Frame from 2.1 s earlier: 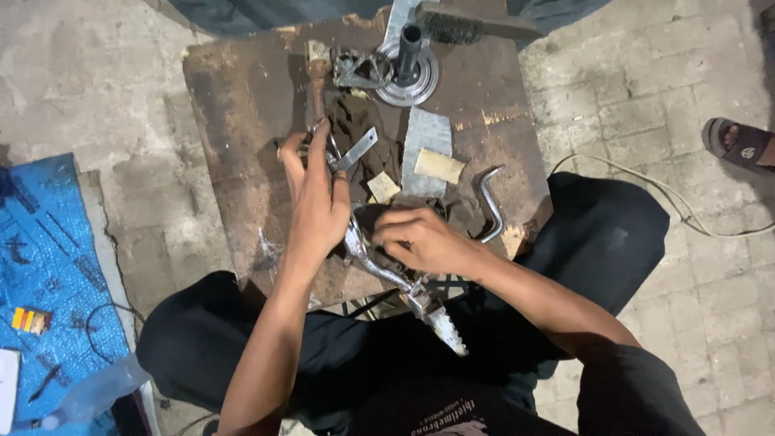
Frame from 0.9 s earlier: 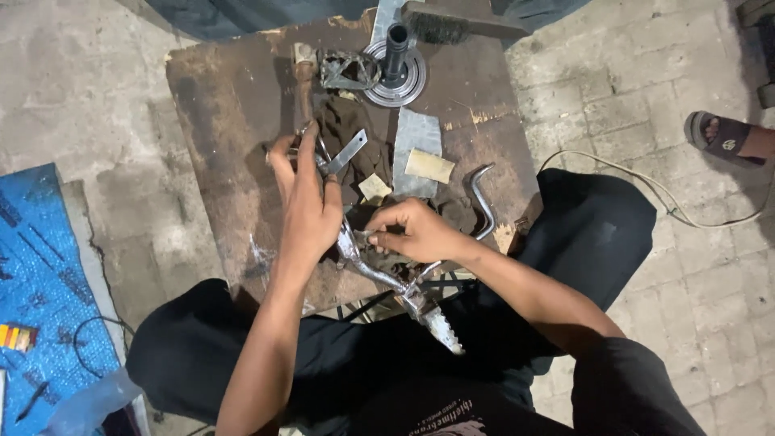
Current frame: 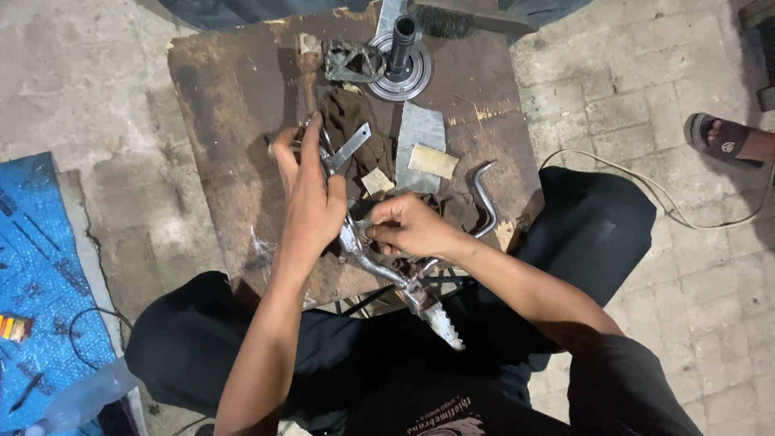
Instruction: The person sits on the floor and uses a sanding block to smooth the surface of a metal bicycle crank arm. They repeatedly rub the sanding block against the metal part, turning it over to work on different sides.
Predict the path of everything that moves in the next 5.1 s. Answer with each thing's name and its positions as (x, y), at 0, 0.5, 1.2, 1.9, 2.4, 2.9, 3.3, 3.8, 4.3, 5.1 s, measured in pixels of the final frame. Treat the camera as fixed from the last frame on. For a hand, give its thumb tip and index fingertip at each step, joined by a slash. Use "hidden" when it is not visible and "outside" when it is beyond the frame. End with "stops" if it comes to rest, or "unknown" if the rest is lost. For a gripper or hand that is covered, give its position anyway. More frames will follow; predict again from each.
right hand: (375, 232)/(370, 235) (377, 234)/(364, 241) (374, 239)/(367, 243) (369, 248)/(364, 237) (369, 245)/(369, 241) (367, 248)/(370, 244) (373, 244)/(370, 247) (378, 247)/(374, 252) (375, 250)/(370, 244) (373, 240)/(372, 247)

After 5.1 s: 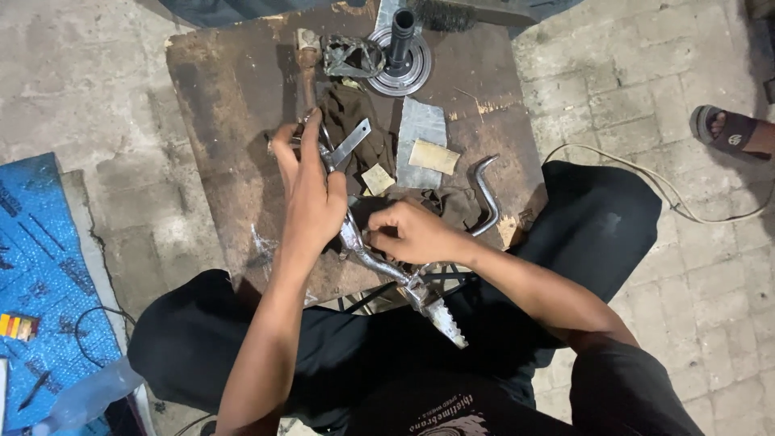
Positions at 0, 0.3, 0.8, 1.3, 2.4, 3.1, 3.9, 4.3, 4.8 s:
gray sandpaper sheet: (420, 136) (420, 136) (420, 136) (420, 136) (421, 141) (371, 154) stops
rectangular beige sandpaper piece: (434, 156) (434, 156) (434, 156) (434, 156) (431, 149) (392, 207) (392, 207) hidden hidden
small worn sandpaper scrap: (367, 234) (364, 232) (365, 225) (365, 229) (384, 175) hidden hidden hidden hidden
small folded gray sandpaper scrap: hidden hidden hidden hidden hidden (402, 119) (399, 154) (397, 189) (391, 190)
left hand: (329, 179)/(321, 113) (329, 178)/(319, 115) (330, 175)/(321, 109) (331, 176)/(323, 112) (330, 179)/(318, 115) (333, 180)/(321, 117) (373, 181)/(369, 162) (391, 192)/(392, 183) (383, 192)/(382, 185)
right hand: (374, 238)/(373, 245) (372, 240)/(378, 250) (376, 219)/(370, 232) (375, 230)/(372, 240) (425, 167)/(441, 137) (423, 167)/(393, 152) (407, 155)/(404, 153) (405, 191)/(394, 177) (402, 197)/(391, 198)

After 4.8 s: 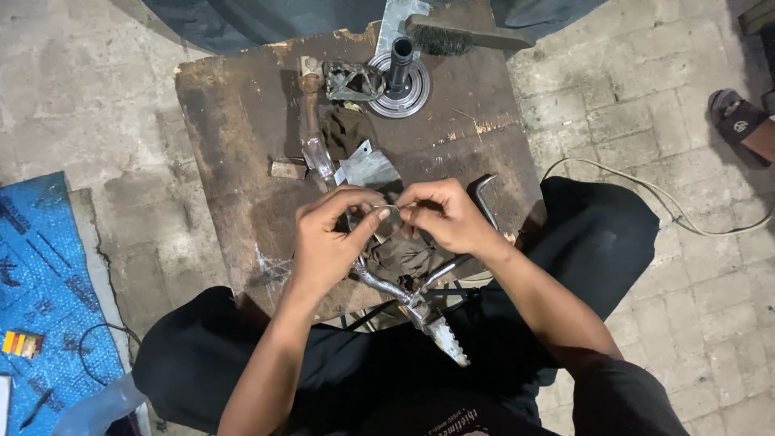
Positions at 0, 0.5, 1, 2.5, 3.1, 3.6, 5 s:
small folded gray sandpaper scrap: (391, 207) (392, 218) (393, 219) (388, 214) (387, 212) (390, 209) (397, 223)
left hand: (383, 210)/(382, 204) (379, 221)/(385, 218) (380, 217)/(390, 215) (381, 221)/(384, 220) (378, 218)/(387, 212) (388, 213)/(392, 209) (380, 210)/(392, 208)
right hand: (402, 214)/(392, 215) (402, 217)/(404, 230) (401, 213)/(399, 228) (394, 213)/(399, 232) (391, 208)/(398, 232) (396, 200)/(397, 221) (404, 221)/(400, 220)

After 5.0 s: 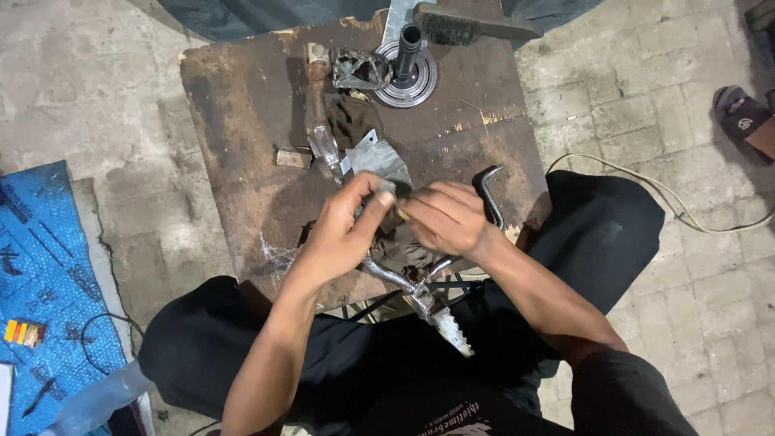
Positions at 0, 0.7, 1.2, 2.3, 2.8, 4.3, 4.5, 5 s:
small folded gray sandpaper scrap: (401, 211) (407, 187) (372, 242) (367, 238) (370, 240) (382, 229) (372, 242) (367, 241)
left hand: (383, 197)/(396, 196) (359, 166)/(369, 149) (356, 182)/(343, 150) (364, 186)/(350, 151) (366, 186)/(350, 150) (365, 194)/(351, 152) stops
right hand: (408, 208)/(403, 208) (405, 188)/(405, 179) (383, 243)/(373, 247) (379, 239)/(371, 240) (378, 241)/(369, 244) (385, 229)/(383, 230) (380, 241)/(378, 244) (376, 243)/(372, 238)

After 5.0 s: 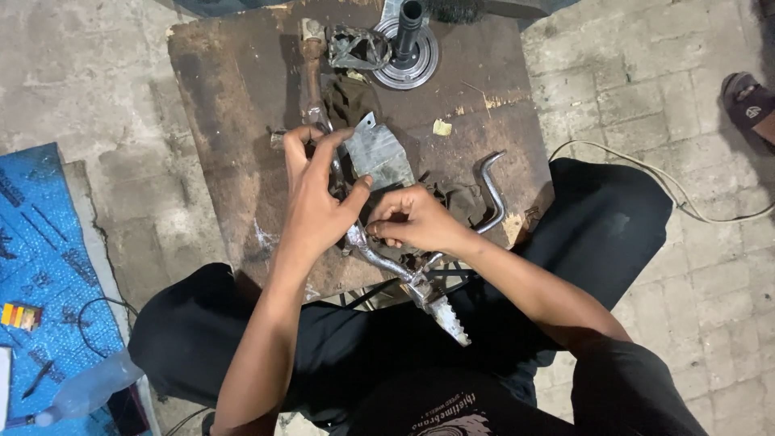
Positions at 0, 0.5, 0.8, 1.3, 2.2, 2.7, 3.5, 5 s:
chrome footrest bar with pedal arm: (345, 199) (345, 199) (345, 199) (345, 199) (341, 216) (348, 215) (343, 207) (348, 208)
small folded gray sandpaper scrap: (367, 230) (371, 232) (370, 229) (366, 225) (377, 223) (385, 204) (413, 262) (374, 216)
left hand: (365, 180)/(352, 137) (367, 182)/(351, 137) (367, 181)/(351, 137) (364, 180)/(351, 138) (347, 170)/(335, 144) (361, 177)/(329, 141) (360, 178)/(328, 131) (372, 148)/(346, 111)
right hand: (376, 232)/(372, 227) (379, 234)/(374, 229) (378, 229)/(373, 226) (373, 227)/(372, 221) (380, 220)/(380, 213) (396, 210)/(390, 197) (416, 262)/(414, 263) (379, 211)/(377, 205)

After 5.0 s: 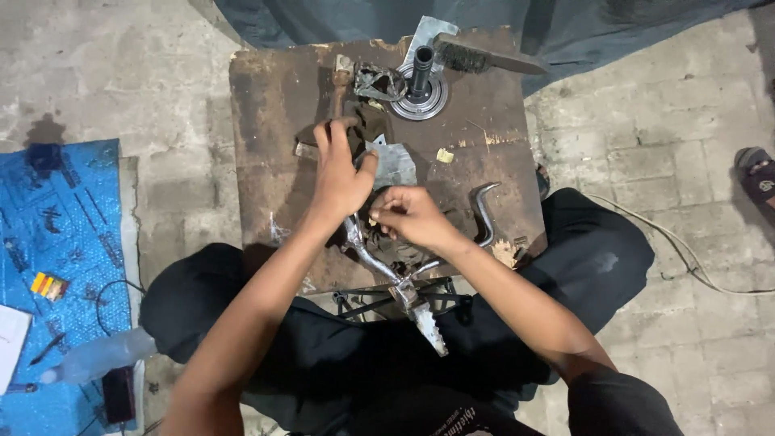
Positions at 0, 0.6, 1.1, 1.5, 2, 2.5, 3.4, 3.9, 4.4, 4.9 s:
right hand: (377, 215)/(375, 210) (374, 228)/(370, 226) stops

